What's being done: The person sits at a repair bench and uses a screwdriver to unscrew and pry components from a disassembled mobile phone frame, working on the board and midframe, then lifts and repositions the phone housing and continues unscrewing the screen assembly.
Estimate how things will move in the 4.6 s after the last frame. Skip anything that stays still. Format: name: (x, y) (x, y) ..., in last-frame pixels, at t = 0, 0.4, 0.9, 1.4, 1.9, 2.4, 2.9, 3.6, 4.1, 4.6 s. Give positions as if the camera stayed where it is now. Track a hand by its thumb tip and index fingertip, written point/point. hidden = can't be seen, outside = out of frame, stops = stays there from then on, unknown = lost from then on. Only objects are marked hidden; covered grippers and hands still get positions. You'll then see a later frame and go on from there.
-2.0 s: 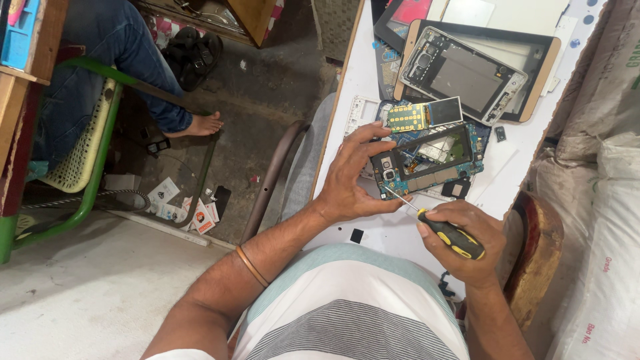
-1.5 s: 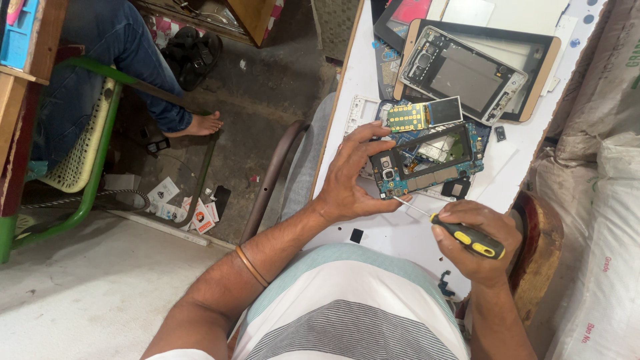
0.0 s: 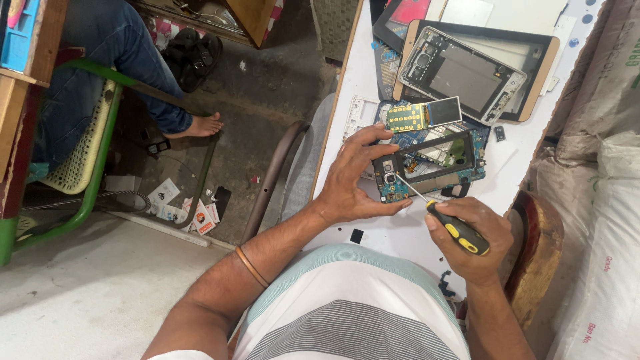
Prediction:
black phone midframe with blue circuit board: (428, 165) (427, 163) (431, 161) (438, 174) (431, 163) (430, 162) (431, 162) (429, 161) (425, 168) (411, 164)
black and yellow screwdriver: (443, 216) (449, 226) (549, 195) (507, 190) (495, 188) (492, 187) (492, 188) (492, 195) (492, 198) (481, 196)
left hand: (405, 205)/(397, 148) (403, 204)/(393, 146) (402, 204)/(391, 143) (403, 212)/(396, 150) (381, 169)/(388, 127) (380, 158)/(383, 115) (377, 157)/(382, 116) (394, 177)/(384, 112) (410, 194)/(410, 171) (398, 181)/(403, 178)
right hand: (432, 218)/(444, 206) (437, 225)/(447, 215) (530, 202)/(548, 189) (488, 191)/(503, 179) (467, 187)/(488, 175) (470, 185)/(483, 177) (470, 185)/(483, 178) (467, 190)/(482, 181) (461, 198)/(485, 187) (446, 202)/(472, 186)

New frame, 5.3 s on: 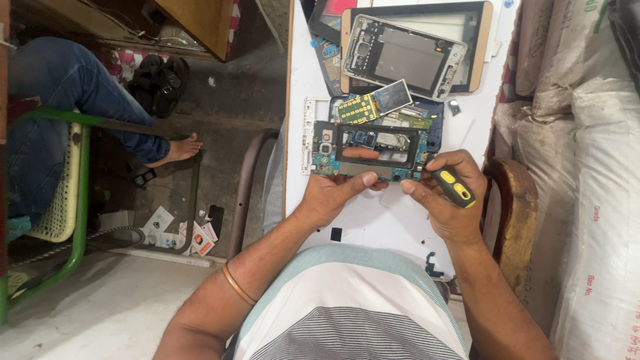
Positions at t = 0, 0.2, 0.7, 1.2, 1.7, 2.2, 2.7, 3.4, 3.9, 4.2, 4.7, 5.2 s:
black phone midframe with blue circuit board: (370, 152) (365, 158) (359, 154) (358, 154) (360, 151) (357, 152) (359, 154) (376, 136) (375, 132) (375, 134) (375, 138) (377, 141)
black and yellow screwdriver: (443, 177) (440, 180) (432, 180) (435, 179) (434, 183) (428, 184) (436, 180) (447, 170) (436, 171) (429, 175) (428, 175) (430, 180)
left hand: (371, 176)/(375, 156) (376, 189)/(375, 162) (368, 179)/(370, 161) (368, 178)/(369, 160) (376, 181)/(374, 159) (376, 183)/(375, 164) (376, 186)/(374, 172) (375, 181)/(367, 134) (361, 176)/(348, 127) (358, 174)/(347, 126) (357, 172)/(350, 129) (358, 175)/(351, 132)
right hand: (410, 185)/(430, 167) (407, 188)/(427, 171) (401, 196)/(419, 172) (413, 185)/(422, 170) (410, 188)/(422, 175) (400, 189)/(415, 174) (406, 187)/(423, 172) (420, 175)/(442, 166) (410, 181)/(430, 169) (404, 186)/(423, 173) stops

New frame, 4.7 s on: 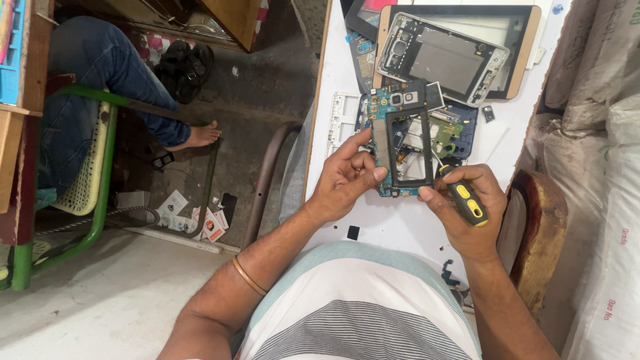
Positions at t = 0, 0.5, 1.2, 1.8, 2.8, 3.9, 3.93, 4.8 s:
black phone midframe with blue circuit board: (402, 140) (403, 144) (404, 144) (408, 151) (404, 152) (405, 154) (405, 154) (399, 144)
black and yellow screwdriver: (454, 182) (455, 187) (457, 189) (465, 187) (458, 192) (466, 197) stops
left hand: (380, 173)/(376, 129) (381, 176)/(377, 132) (380, 173)/(376, 132) (386, 179)/(383, 137) (382, 180)/(382, 141) (384, 184)/(382, 142) (383, 183)/(382, 142) (378, 171)/(377, 135)
right hand: (427, 191)/(447, 180) (426, 193)/(447, 184) (432, 192)/(451, 182) (445, 193)/(460, 168) (439, 193)/(455, 170) (453, 193)/(461, 173) (453, 193)/(461, 173) (453, 194)/(463, 184)

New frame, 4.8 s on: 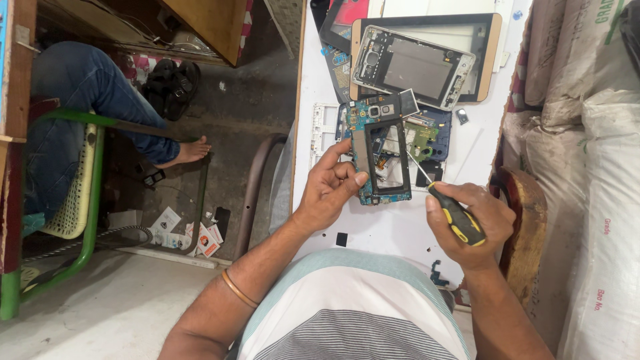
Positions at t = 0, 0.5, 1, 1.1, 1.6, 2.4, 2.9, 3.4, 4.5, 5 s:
black phone midframe with blue circuit board: (380, 149) (378, 148) (374, 145) (373, 143) (375, 143) (381, 146) (381, 148) (396, 163) (378, 148) (388, 156)
black and yellow screwdriver: (445, 200) (454, 207) (450, 213) (457, 220) (467, 213) (429, 211) (425, 208) (425, 194) (457, 218) (438, 194)
left hand: (362, 177)/(358, 141) (360, 176)/(357, 139) (358, 173)/(352, 136) (356, 172)/(351, 136) (360, 172)/(352, 136) (364, 176)/(357, 139) (364, 177)/(359, 140) (373, 191)/(370, 149) (367, 180)/(357, 144) (373, 188)/(364, 150)
right hand: (433, 195)/(442, 185) (444, 198)/(450, 191) (438, 205)/(445, 198) (444, 206)/(450, 204) (462, 203)/(464, 199) (419, 211)/(421, 197) (415, 210)/(420, 197) (414, 195)/(424, 184) (442, 209)/(450, 201) (421, 193)/(433, 187)

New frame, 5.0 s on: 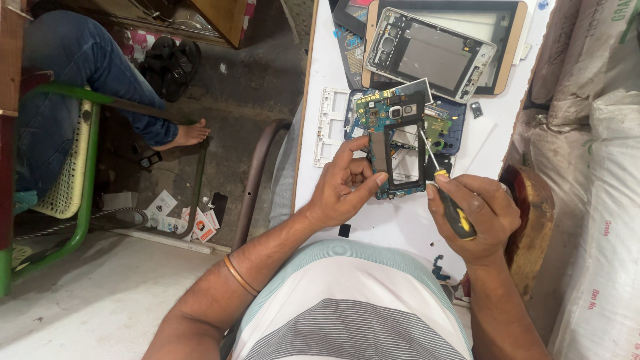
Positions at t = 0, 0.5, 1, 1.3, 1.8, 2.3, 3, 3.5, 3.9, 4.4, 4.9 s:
black and yellow screwdriver: (447, 187) (442, 197) (450, 204) (446, 203) (445, 204) (440, 194) (460, 183) (451, 180) (448, 180) (455, 180) (465, 180)
right hand: (429, 185)/(443, 180) (432, 192)/(438, 188) (441, 203)/(439, 195) (432, 200)/(433, 192) (431, 201)/(432, 190) (425, 195)/(433, 181) (446, 181)/(461, 171) (437, 183)/(452, 170) (432, 184)/(448, 169) (443, 179)/(455, 167) (452, 179)/(465, 172)

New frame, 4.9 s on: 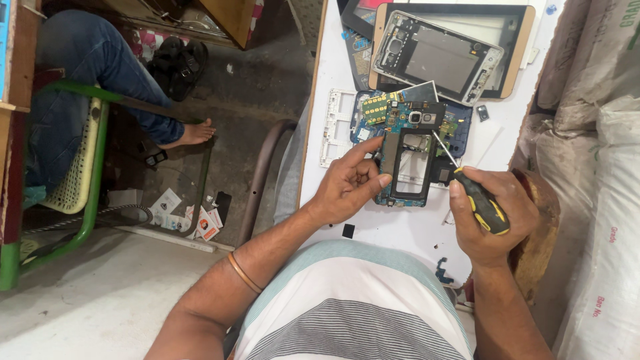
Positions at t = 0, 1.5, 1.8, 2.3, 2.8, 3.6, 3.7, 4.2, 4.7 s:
black phone midframe with blue circuit board: (409, 154) (409, 151) (412, 156) (401, 144) (396, 142) (405, 152) (406, 150) (411, 158) (410, 159)
black and yellow screwdriver: (469, 184) (448, 216) (454, 211) (469, 218) (445, 196) (448, 193) (454, 195) (449, 185) (457, 190)
right hand: (456, 182)/(469, 175) (438, 220)/(437, 205) (444, 206)/(446, 198) (460, 203)/(465, 207) (431, 193)/(439, 192) (428, 190)/(442, 184) (435, 191)/(450, 187) (438, 191)/(450, 174) (454, 194)/(454, 181)

